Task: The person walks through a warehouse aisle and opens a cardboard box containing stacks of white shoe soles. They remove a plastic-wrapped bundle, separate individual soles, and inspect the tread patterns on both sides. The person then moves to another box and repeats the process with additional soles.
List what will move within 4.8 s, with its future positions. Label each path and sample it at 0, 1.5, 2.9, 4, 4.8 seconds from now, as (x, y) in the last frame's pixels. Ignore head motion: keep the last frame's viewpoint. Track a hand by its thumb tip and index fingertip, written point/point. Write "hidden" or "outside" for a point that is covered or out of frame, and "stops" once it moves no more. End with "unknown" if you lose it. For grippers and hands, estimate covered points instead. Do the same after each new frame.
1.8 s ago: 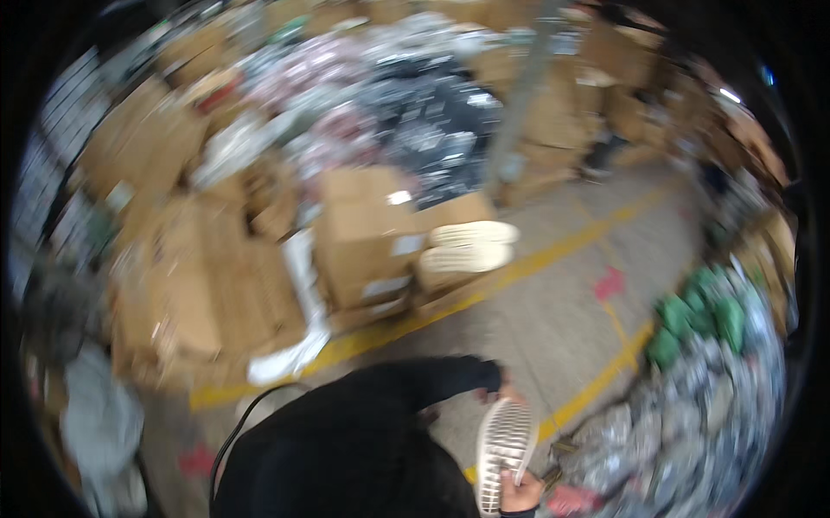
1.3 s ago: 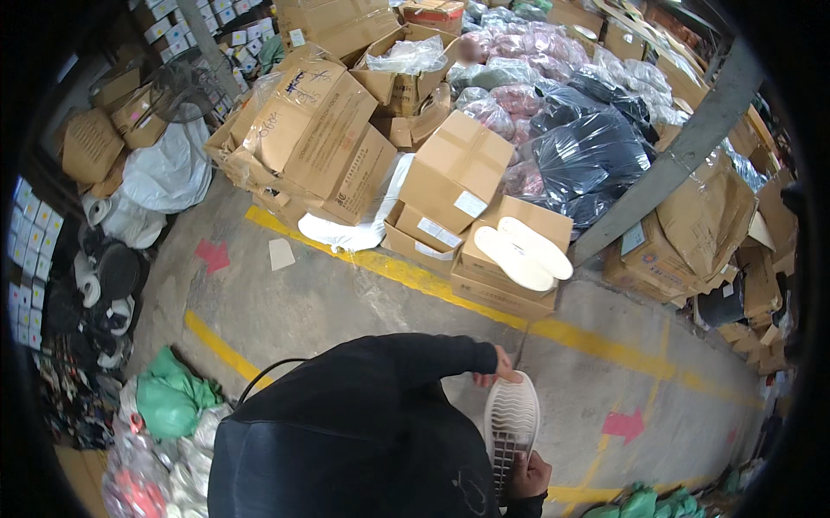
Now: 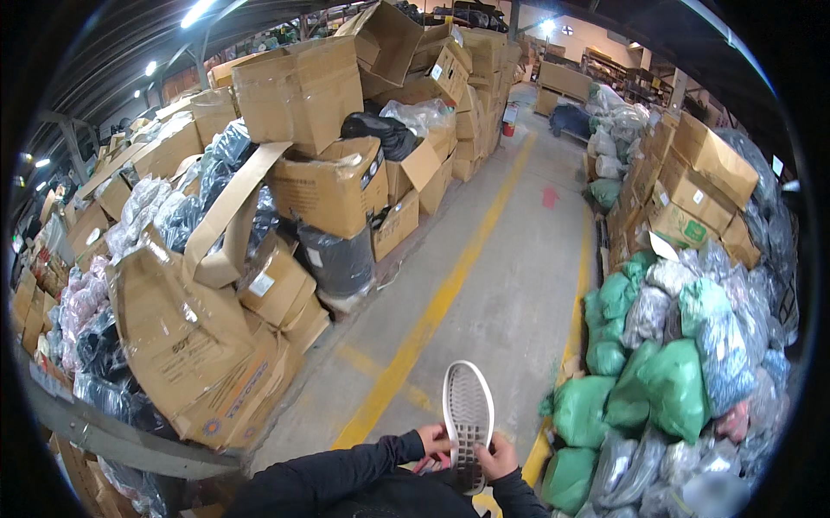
white shoe sole with grid pattern: (468, 425) (395, 115) stops
clear plastic-wrapped bundle of soles: (405, 117) (405, 117) (404, 101) (311, 145) (339, 120)
left hand: (450, 444)/(454, 439) (410, 124)/(398, 120) (398, 105)/(385, 101) (330, 137)/(319, 139) (349, 113)/(336, 109)
right hand: (475, 452)/(477, 445) (446, 137)/(443, 134) (384, 71)/(383, 73) (414, 126)/(413, 126) (436, 114)/(440, 114)

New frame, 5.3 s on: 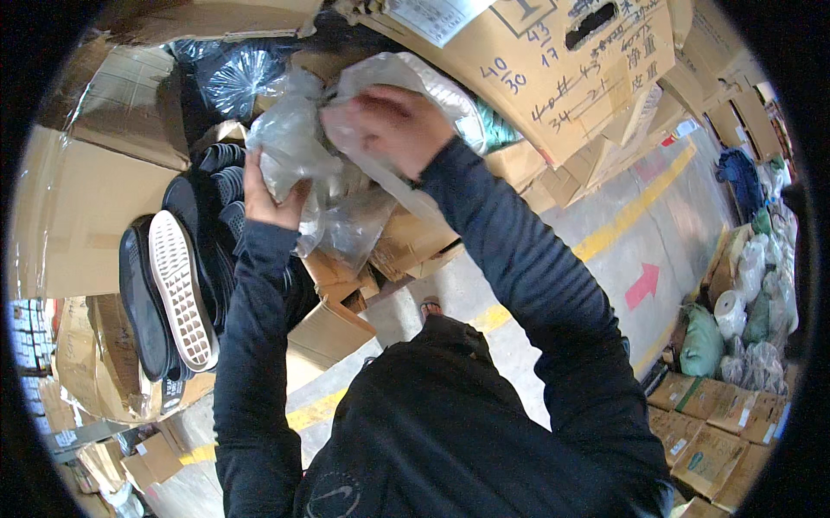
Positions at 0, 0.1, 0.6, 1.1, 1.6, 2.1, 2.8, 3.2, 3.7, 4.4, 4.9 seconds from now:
white shoe sole with grid pattern: (182, 290) (182, 290) (182, 290) (182, 290) (182, 290) (182, 290) (178, 277) (214, 274) (323, 517) outside outside
white shoe sole with grid pattern: hidden hidden hidden hidden (375, 191) (363, 155) (390, 121) (477, 187) (455, 474) outside outside
clear plastic-wrapped bundle of soles: (293, 142) (284, 133) (303, 176) stops
clear plastic bag of white soles: (383, 129) (371, 128) (367, 168) (374, 195) (365, 234) (351, 181) (384, 168) (393, 172) stops
left hand: (307, 184)/(272, 158) (324, 173)/(291, 139) (268, 142)/(284, 131) (253, 186)/(323, 162) (518, 355)/(509, 333) (378, 320)/(344, 285) (221, 324)/(180, 314) (258, 335)/(227, 313) outside/(347, 501) outside outside
right hand: (345, 122)/(343, 121) (305, 157)/(305, 153) (480, 147)/(464, 105) (376, 216)/(367, 171) (389, 228)/(378, 178) (378, 204)/(370, 161) (401, 201)/(388, 175) (554, 227)/(530, 179) (561, 481)/(542, 446) outside outside

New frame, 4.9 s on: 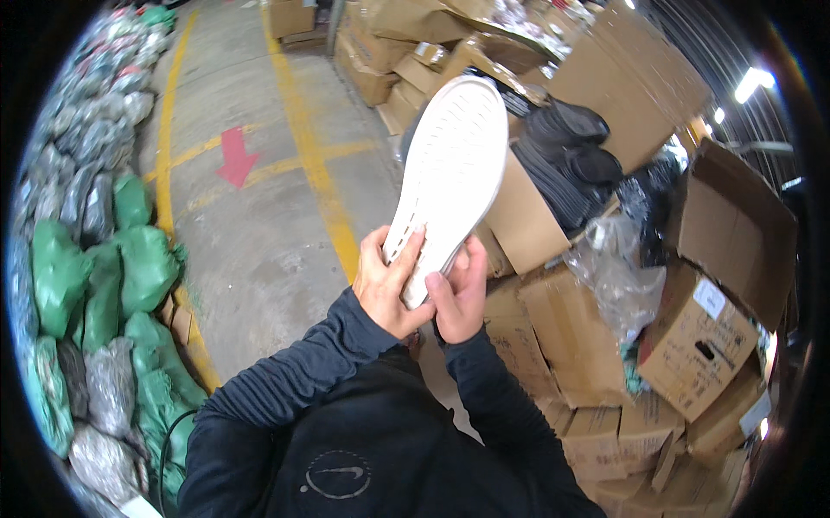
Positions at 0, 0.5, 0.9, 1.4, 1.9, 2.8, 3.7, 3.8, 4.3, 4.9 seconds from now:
white shoe sole with grid pattern: (450, 181) (491, 280) (501, 304) (595, 363) (616, 354) (623, 364) (607, 327) (606, 331) (601, 323) (603, 215)
white shoe sole with grid pattern: (469, 207) (474, 235) (512, 263) (598, 335) (625, 322) (615, 338) (609, 292) (606, 295) (612, 356) (620, 223)
clear plastic bag of white soles: (622, 285) (622, 285) (622, 285) (622, 285) (595, 255) (602, 279) (618, 289) (620, 291) (605, 269) (605, 269)
left hand: (430, 301)/(417, 227) (453, 295)/(452, 249) (484, 310)/(494, 287) (609, 305)/(620, 308) (622, 257)/(625, 252) (606, 286)/(610, 281) (658, 274)/(658, 269) (660, 276)/(660, 272) (629, 278)/(619, 282) (608, 211)/(613, 240)
right hand: (435, 275)/(458, 233) (481, 319)/(477, 288) (490, 336)/(502, 319) (590, 385)/(587, 371) (619, 374)/(617, 365) (623, 386)/(624, 379) (611, 351)/(614, 345) (610, 354)/(611, 348) (599, 359)/(593, 343) (603, 240)/(627, 237)

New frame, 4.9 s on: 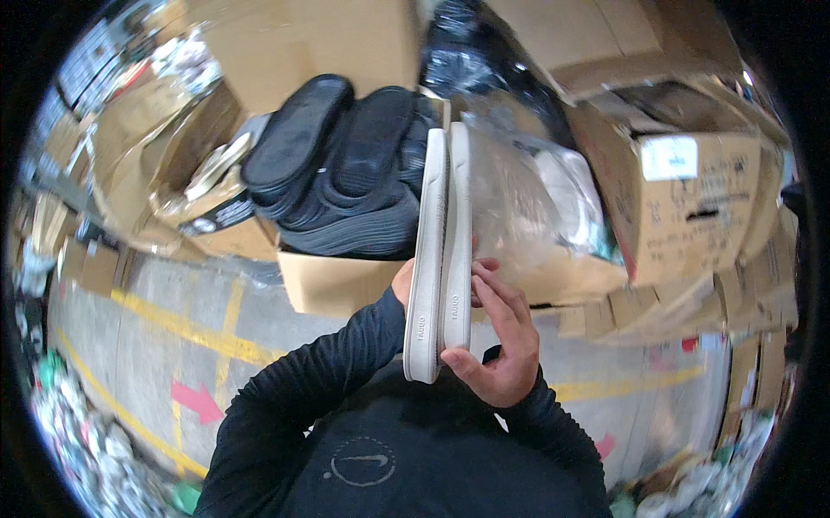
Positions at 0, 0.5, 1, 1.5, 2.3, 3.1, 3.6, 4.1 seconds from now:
white shoe sole with grid pattern: (427, 254) (256, 279) (230, 336) (235, 331) (297, 252) (304, 259) (257, 270) (243, 265)
white shoe sole with grid pattern: (456, 246) (271, 262) (235, 319) (244, 314) (331, 229) (329, 241) (368, 185) (362, 182)
left hand: (426, 246)/(474, 242) (263, 258)/(287, 225) (232, 323)/(248, 302) (227, 324)/(251, 304) (241, 329)/(279, 279) (312, 321)/(298, 292) (244, 305)/(249, 283) (234, 303)/(236, 280)
right hand: (446, 354)/(481, 281) (346, 352)/(322, 299) (281, 360)/(277, 339) (254, 337)/(244, 314) (335, 249)/(304, 274) (345, 270)/(332, 258) (397, 191)/(365, 196) (393, 199)/(376, 188)

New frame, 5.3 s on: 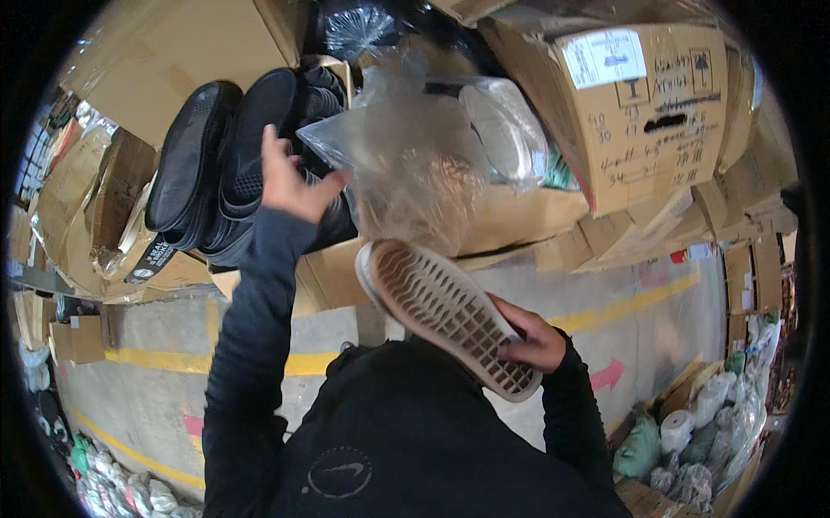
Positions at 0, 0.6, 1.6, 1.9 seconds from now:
white shoe sole with grid pattern: (454, 320) (525, 289) hidden hidden
white shoe sole with grid pattern: (421, 324) (503, 290) hidden hidden
clear plastic bag of white soles: (409, 162) (469, 148) (452, 149) (407, 124)
left hand: (327, 164)/(294, 135) (521, 62)/(501, 77) (452, 217)/(464, 191) (387, 238)/(383, 228)
right hand: (499, 352)/(485, 287) (561, 339)/(556, 275) (440, 330)/(439, 323) (503, 336)/(505, 334)

